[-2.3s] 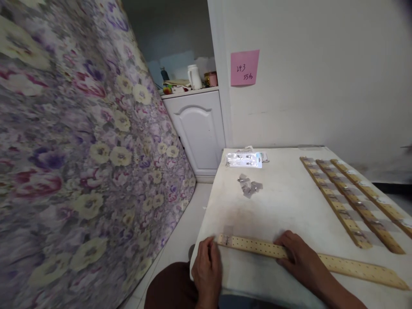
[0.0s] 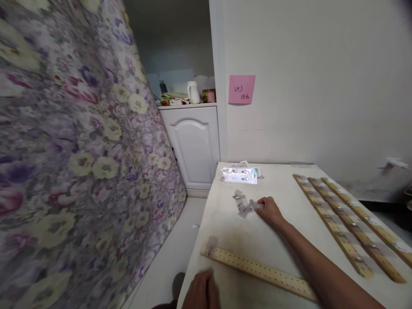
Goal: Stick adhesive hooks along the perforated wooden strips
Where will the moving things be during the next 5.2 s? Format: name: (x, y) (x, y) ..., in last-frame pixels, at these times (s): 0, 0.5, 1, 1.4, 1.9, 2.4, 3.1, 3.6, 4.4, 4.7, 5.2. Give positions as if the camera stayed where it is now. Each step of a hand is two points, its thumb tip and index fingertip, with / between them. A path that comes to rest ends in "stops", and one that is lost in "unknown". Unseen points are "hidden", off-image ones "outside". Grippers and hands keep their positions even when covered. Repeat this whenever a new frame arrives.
clear square adhesive hook: (257, 205) (246, 256) (243, 273) (234, 260) (228, 256) (228, 254) stops
right hand: (259, 208)/(259, 205) (254, 264)/(246, 249) (252, 276)/(241, 262) (238, 252)/(232, 248) (233, 248)/(225, 245) (233, 247)/(226, 245) (233, 247)/(227, 244) (233, 247)/(226, 244) (231, 253)/(226, 244) stops

